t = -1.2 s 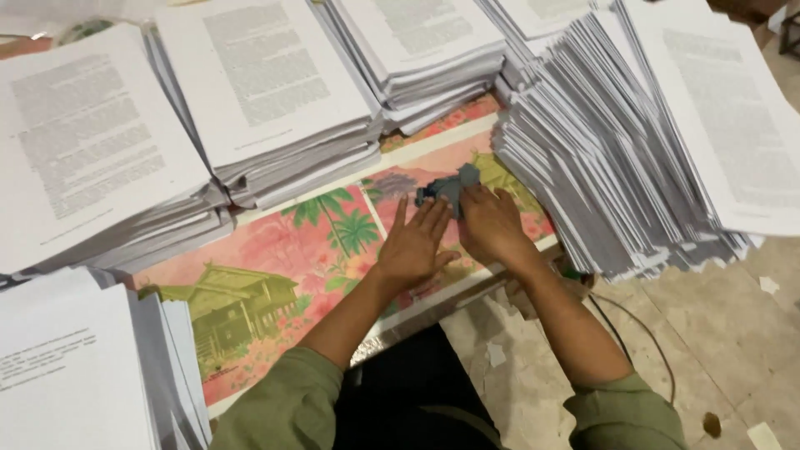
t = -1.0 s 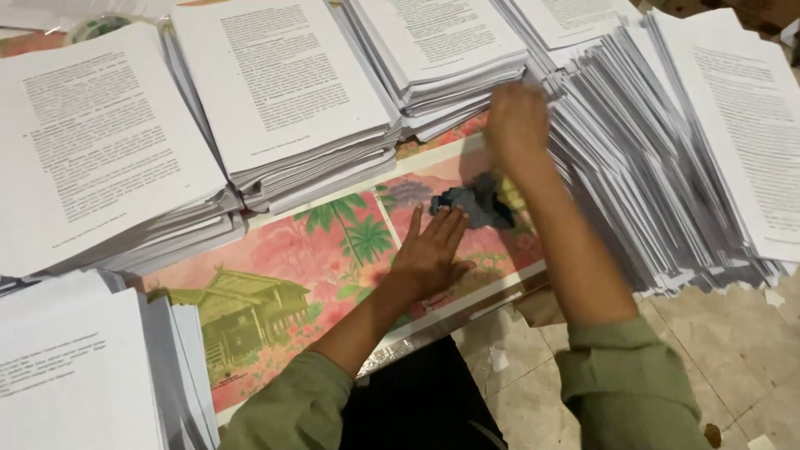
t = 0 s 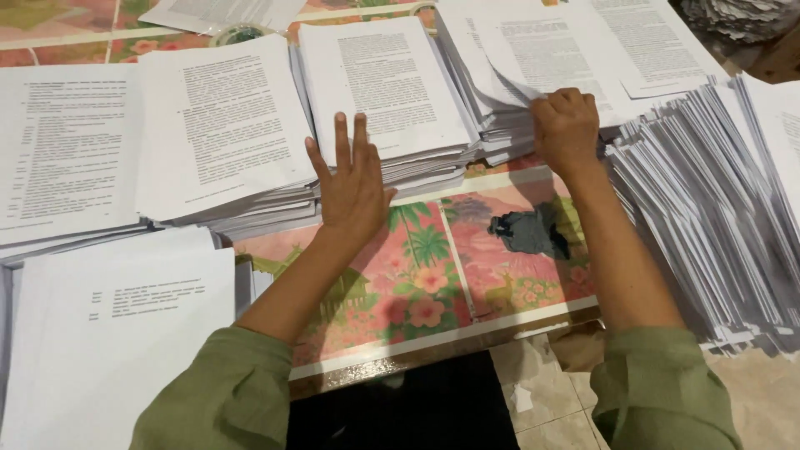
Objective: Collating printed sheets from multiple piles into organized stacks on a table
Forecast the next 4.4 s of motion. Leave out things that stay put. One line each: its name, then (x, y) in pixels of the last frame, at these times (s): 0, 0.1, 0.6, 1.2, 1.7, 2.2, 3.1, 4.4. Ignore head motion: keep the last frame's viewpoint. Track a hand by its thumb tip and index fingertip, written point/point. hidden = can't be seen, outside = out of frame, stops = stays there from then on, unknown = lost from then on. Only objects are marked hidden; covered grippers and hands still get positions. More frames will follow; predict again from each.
bunch of printed white sheets: (552, 60) (523, 53) (417, 116) (136, 156) outside outside outside outside
left hand: (393, 191)/(371, 145) (394, 206)/(373, 156) (244, 235)/(202, 191) (10, 251)/(16, 237) outside outside outside outside
right hand: (539, 109)/(534, 107) (533, 97)/(528, 88) (415, 144)/(416, 154) (223, 168)/(219, 181) (62, 199)/(10, 200) outside outside outside

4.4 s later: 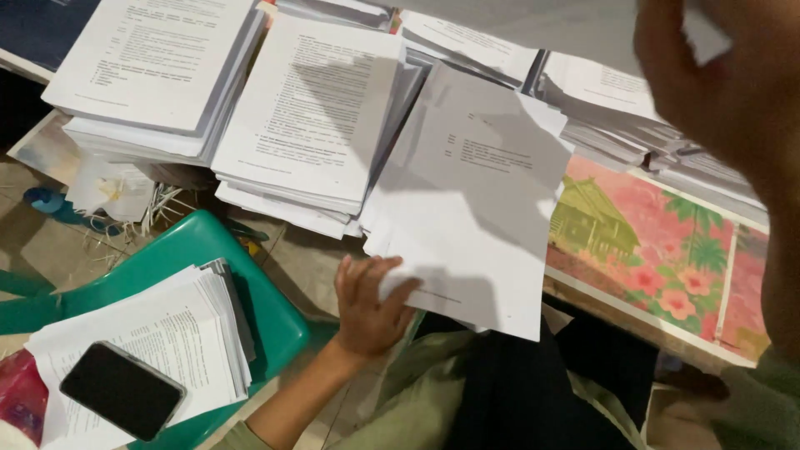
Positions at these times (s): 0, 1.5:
bunch of printed white sheets: (588, 25) (462, 217)
left hand: (414, 302)/(417, 280) (320, 230)/(386, 207)
right hand: outside/(711, 56) (527, 345)/(505, 240)

